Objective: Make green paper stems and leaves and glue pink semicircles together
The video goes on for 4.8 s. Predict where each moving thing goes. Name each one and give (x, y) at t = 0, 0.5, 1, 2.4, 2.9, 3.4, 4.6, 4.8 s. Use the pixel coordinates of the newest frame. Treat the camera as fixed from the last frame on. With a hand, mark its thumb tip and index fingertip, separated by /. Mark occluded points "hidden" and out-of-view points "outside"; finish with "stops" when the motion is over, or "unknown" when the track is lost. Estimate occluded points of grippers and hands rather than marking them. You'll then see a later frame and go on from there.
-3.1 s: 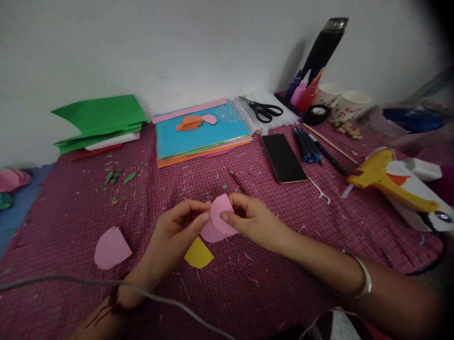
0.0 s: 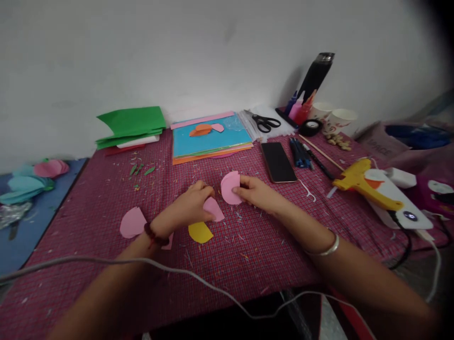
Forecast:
stack of pink paper semicircles: (231, 188) (221, 200) (215, 189) (218, 191) (211, 195) (214, 195) (128, 176) (123, 193)
left hand: (213, 215)/(216, 202) (217, 196)/(214, 188) (214, 196)/(212, 200) (211, 197)/(216, 201) (208, 198)/(205, 204) (215, 197)/(214, 204) (134, 176)/(134, 177) (133, 193)/(127, 193)
right hand: (234, 191)/(226, 190) (224, 202)/(219, 202) (221, 195)/(218, 195) (219, 197)/(216, 195) (221, 196)/(221, 199) (221, 196)/(222, 200) (224, 198)/(221, 200) (217, 213)/(213, 216)

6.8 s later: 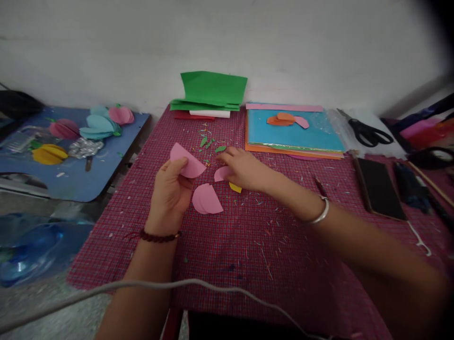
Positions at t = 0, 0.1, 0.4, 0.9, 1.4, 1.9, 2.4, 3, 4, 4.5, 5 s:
stack of pink paper semicircles: (187, 161) (187, 162) (193, 165) (220, 179) (267, 209) (294, 194) (273, 193) (273, 193) (273, 200) (273, 205) (271, 211)
yellow hot glue gun: outside outside outside outside outside outside outside outside outside (373, 218) (350, 226)
left hand: (190, 158)/(181, 161) (191, 158)/(183, 161) (196, 161)/(189, 164) (224, 178)/(223, 173) (271, 207)/(265, 208) (289, 196)/(282, 199) (276, 194)/(270, 195) (278, 194)/(268, 194) unknown
right hand: (225, 177)/(215, 168) (220, 192)/(207, 176) (215, 216)/(193, 188) (238, 187)/(227, 179) (273, 204)/(276, 205) (313, 190)/(317, 187) (354, 200)/(348, 199) (440, 218)/(423, 209) unknown

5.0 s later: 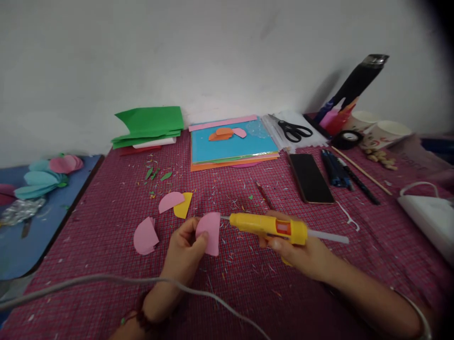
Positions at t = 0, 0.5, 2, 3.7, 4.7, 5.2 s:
stack of pink paper semicircles: (209, 232) (210, 233) (210, 235) (215, 238) (222, 235) (227, 239)
yellow hot glue gun: (273, 230) (274, 227) (275, 228) (378, 209) (386, 219) (386, 219)
left hand: (208, 232)/(204, 237) (208, 233)/(204, 239) (209, 234)/(201, 244) (218, 238)/(210, 242) (223, 244)/(224, 235) (224, 245)/(222, 244)
right hand: (267, 241)/(264, 237) (266, 239)/(266, 239) (265, 238)/(270, 239) (382, 221)/(384, 207) (228, 246)/(235, 249) (232, 250)/(240, 252)

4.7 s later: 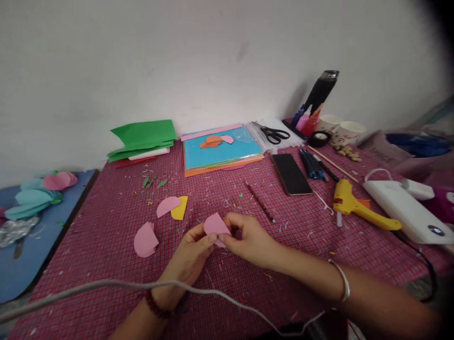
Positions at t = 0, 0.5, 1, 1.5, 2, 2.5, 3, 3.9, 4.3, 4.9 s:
stack of pink paper semicircles: (216, 228) (221, 231) (222, 241) (222, 246) (213, 240) (210, 245) (208, 272) (204, 261) (205, 255) (207, 253)
yellow hot glue gun: (349, 201) (349, 201) (349, 201) (349, 201) (349, 201) (344, 198) (379, 209) (260, 235) stops
left hand: (217, 234)/(218, 228) (218, 235)/(217, 236) (215, 240)/(214, 240) (217, 249)/(217, 243) (213, 242)/(212, 236) (211, 245)/(211, 232) (197, 266)/(217, 255) (198, 249)/(205, 238) (198, 255)/(201, 243) (198, 254)/(202, 239)
right hand: (222, 237)/(228, 239) (226, 241)/(233, 241) (229, 241)/(227, 240) (220, 240)/(229, 238) (271, 220)/(266, 217) (357, 215)/(355, 201) (348, 226)/(318, 222) (253, 253)/(254, 249) (253, 248)/(255, 243) (252, 252)/(261, 249)

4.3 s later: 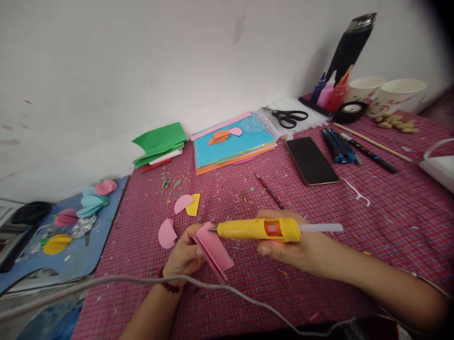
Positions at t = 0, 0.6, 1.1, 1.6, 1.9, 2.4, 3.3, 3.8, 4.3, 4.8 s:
stack of pink paper semicircles: (213, 249) (213, 248) (213, 252) (206, 246) (200, 240) (211, 247) (197, 233) (205, 236) (211, 256) (218, 256)
yellow hot glue gun: (263, 230) (263, 232) (263, 227) (262, 230) (263, 234) (267, 230) (268, 231) (268, 231) (265, 233) (262, 244)
left hand: (205, 249)/(209, 238) (204, 249)/(209, 235) (204, 252)/(209, 233) (199, 246)/(201, 239) (195, 240)/(198, 226) (202, 246)/(207, 234) (191, 236)/(191, 227) (197, 238)/(200, 229) (206, 245)/(203, 247) (209, 256)/(208, 251)
right hand: (252, 246)/(259, 240) (252, 249)/(264, 246) (253, 244)/(266, 242) (254, 250)/(261, 247) (257, 256)/(257, 242) (258, 250)/(263, 241) (260, 250)/(265, 240) (258, 251)/(264, 242) (256, 253)/(269, 246) (252, 266)/(271, 255)

